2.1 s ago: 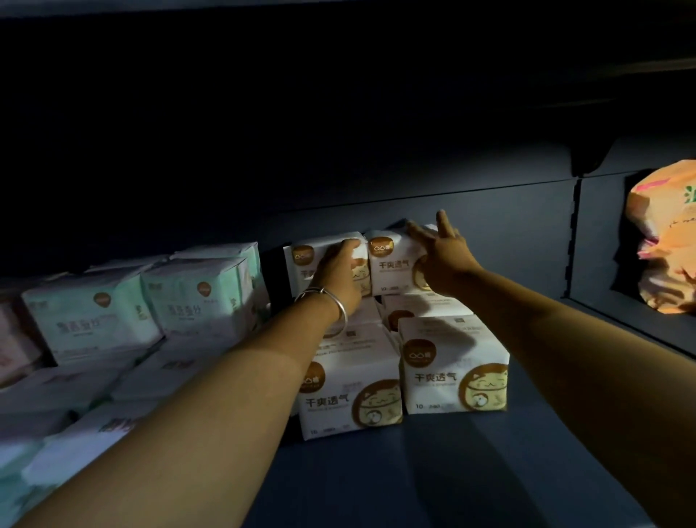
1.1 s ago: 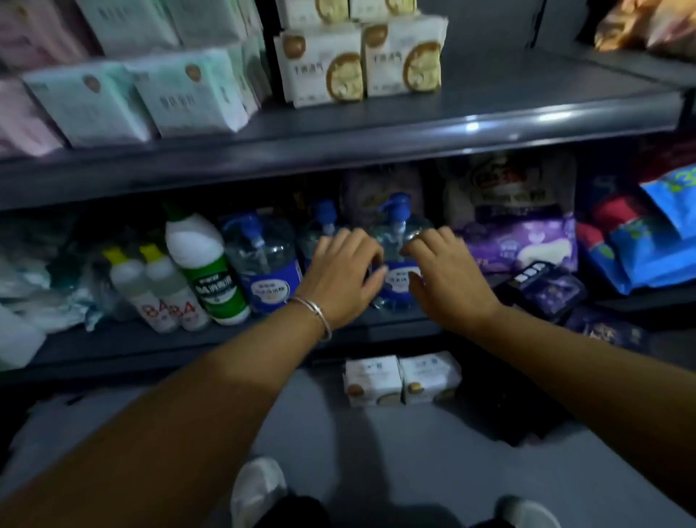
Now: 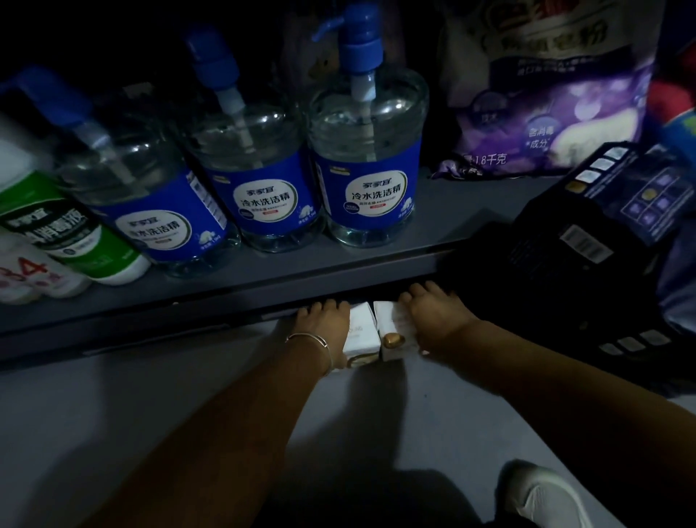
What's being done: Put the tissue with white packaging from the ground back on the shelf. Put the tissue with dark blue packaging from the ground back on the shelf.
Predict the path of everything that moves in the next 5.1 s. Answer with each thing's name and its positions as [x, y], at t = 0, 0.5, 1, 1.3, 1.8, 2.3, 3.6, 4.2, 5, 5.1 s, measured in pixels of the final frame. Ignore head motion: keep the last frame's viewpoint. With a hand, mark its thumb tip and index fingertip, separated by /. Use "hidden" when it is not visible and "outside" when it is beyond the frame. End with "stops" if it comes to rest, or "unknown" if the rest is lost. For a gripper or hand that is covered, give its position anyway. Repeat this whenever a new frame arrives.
white tissue pack with brown cartoon: [353, 333] [297, 317] hidden hidden hidden outside outside stops
white tissue pack with brown cartoon: [400, 329] [476, 287] hidden hidden hidden outside outside stops
dark blue tissue pack: [629, 196] [629, 196] [629, 196] [629, 196] hidden hidden [655, 190] [579, 198] [662, 146] outside
dark blue tissue pack: [680, 278] [680, 278] [680, 278] hidden hidden hidden [653, 288] [625, 291] outside outside
left hand: [342, 356]/[341, 311] [305, 342]/[320, 254] unknown
right hand: [418, 335]/[401, 297] [456, 282]/[438, 235] unknown

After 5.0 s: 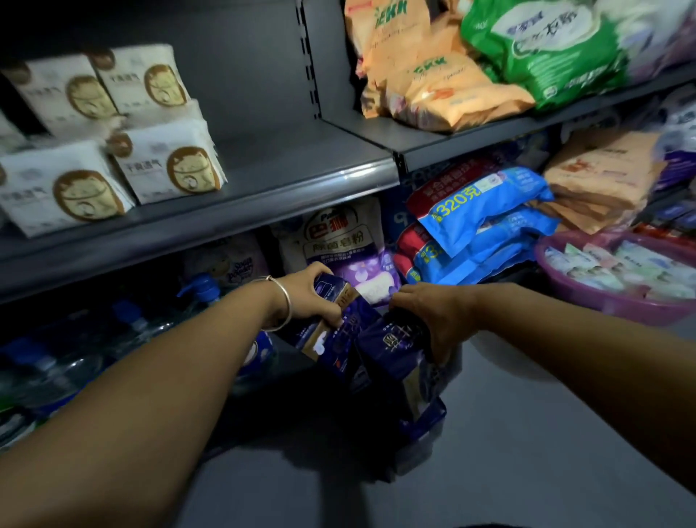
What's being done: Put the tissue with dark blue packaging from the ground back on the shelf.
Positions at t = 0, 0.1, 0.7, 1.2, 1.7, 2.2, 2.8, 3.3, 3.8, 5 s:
dark blue tissue pack: [329, 319] [330, 301] [310, 84] [307, 89] [277, 97] [269, 108] [279, 114] [272, 116] [271, 109] [270, 83]
dark blue tissue pack: [407, 357] [418, 345] [415, 60] outside [341, 38] [331, 56] [341, 55] [339, 62] [347, 56] [303, 84]
left hand: [340, 323]/[336, 282] [335, 305]/[335, 260] [322, 66]/[284, 24] [306, 73]/[256, 21] [292, 103]/[249, 74] [293, 108]/[229, 75] [274, 118]/[257, 87] [253, 81]/[242, 63] [281, 115]/[252, 84] [259, 66]/[252, 65]
right hand: [434, 363]/[392, 313] [445, 340]/[398, 293] [438, 141]/[403, 71] [402, 61]/outside [343, 87]/[341, 46] [330, 102]/[341, 64] [334, 85]/[356, 53] [330, 89]/[353, 58] [337, 88]/[356, 59] [304, 102]/[307, 58]

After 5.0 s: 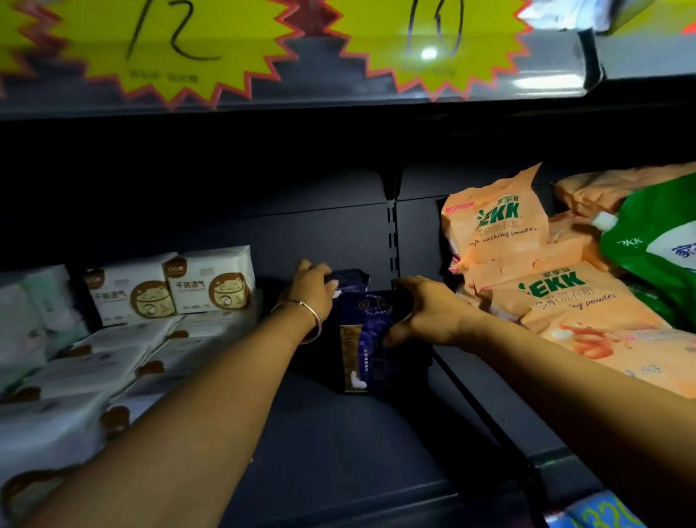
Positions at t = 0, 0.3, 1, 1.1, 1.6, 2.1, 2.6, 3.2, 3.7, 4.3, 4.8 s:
dark blue tissue pack: [344, 296] [331, 288] stops
dark blue tissue pack: [383, 342] [386, 350] [372, 327] [372, 323] [372, 341] [361, 329] [345, 340] [338, 323] [344, 305] stops
left hand: [334, 278]/[328, 271] [373, 371]/[361, 297] [342, 294]/[344, 272] [321, 283]/[332, 278] [352, 313]/[356, 311] [364, 338]/[333, 290] [326, 366]/[283, 304] [308, 362]/[292, 340] outside/[363, 500] outside outside
right hand: [381, 342]/[392, 275] [381, 362]/[381, 281] [397, 285]/[385, 307] [392, 296]/[395, 291] [396, 334]/[383, 313] [372, 360]/[400, 288] [353, 368]/[360, 294] [372, 344]/[366, 275] outside outside outside

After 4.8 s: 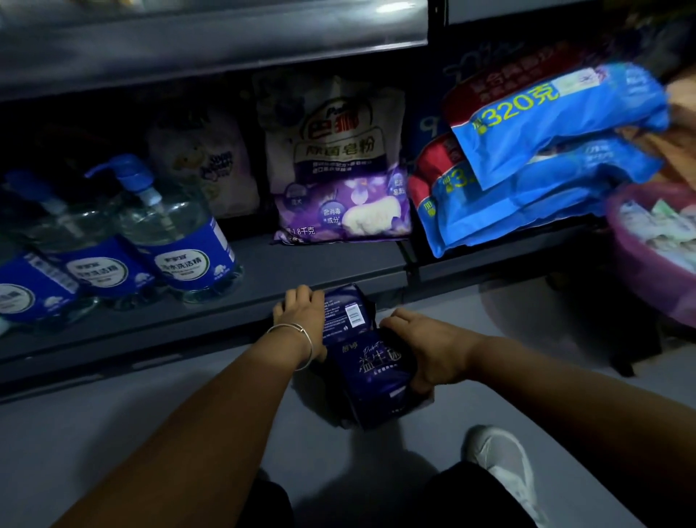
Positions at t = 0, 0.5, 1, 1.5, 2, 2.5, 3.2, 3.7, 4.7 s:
dark blue tissue pack: [343, 316] [318, 248] outside outside outside outside outside outside outside
dark blue tissue pack: [383, 373] [392, 320] hidden outside outside outside hidden hidden outside
left hand: [323, 352]/[320, 293] [303, 283]/[293, 253] outside outside outside outside outside outside outside
right hand: [406, 388]/[374, 322] [412, 318]/[385, 243] outside outside outside outside outside outside outside

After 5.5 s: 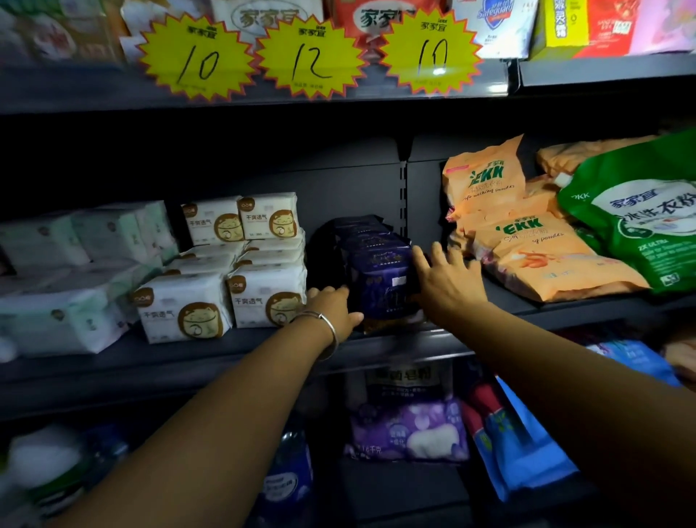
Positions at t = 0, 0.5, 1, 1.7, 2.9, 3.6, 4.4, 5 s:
dark blue tissue pack: hidden outside outside outside [294, 258] [367, 189] [359, 187] [367, 180]
dark blue tissue pack: hidden outside outside outside [405, 309] [449, 186] [421, 177] [429, 177]
left hand: [360, 311]/[344, 286] [383, 488]/[387, 451] outside outside [305, 296]/[285, 213] [352, 223]/[343, 165] [348, 191]/[340, 183] [365, 204]/[349, 185]
right hand: [418, 290]/[419, 243] [433, 453]/[421, 435] outside outside [424, 274]/[444, 203] [440, 195]/[462, 171] [423, 205]/[439, 158] [431, 213]/[442, 164]

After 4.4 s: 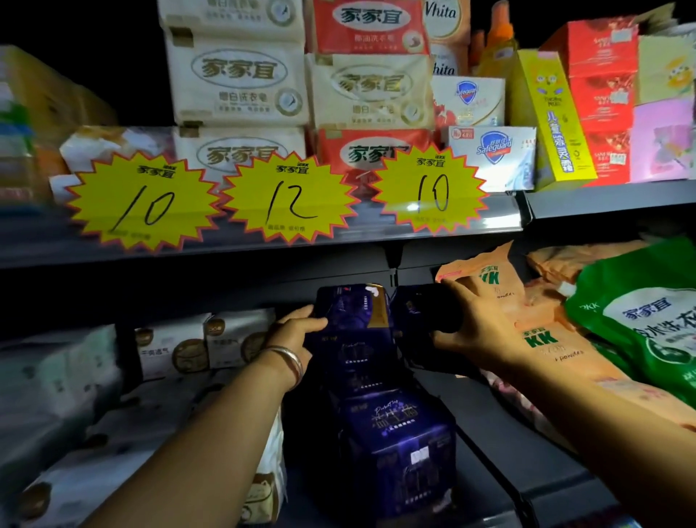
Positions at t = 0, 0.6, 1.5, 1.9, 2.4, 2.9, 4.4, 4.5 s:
dark blue tissue pack: [350, 321] [361, 319] [356, 347] [371, 375] [372, 326] [352, 313] [328, 300] [328, 300]
dark blue tissue pack: [432, 324] [443, 329] [445, 348] [454, 376] [452, 357] [424, 338] [355, 352] [353, 346]
left hand: [335, 318]/[325, 303] [357, 340]/[337, 310] [309, 381]/[320, 319] [333, 323]/[328, 357] [354, 320]/[322, 284] [335, 320]/[315, 277] [341, 304]/[360, 325] [336, 313]/[347, 319]
right hand: [427, 336]/[438, 279] [438, 347]/[444, 287] [438, 356]/[450, 302] [442, 380]/[445, 310] [445, 371]/[452, 315] [427, 353]/[436, 306] [379, 377]/[370, 294] [368, 362]/[389, 280]

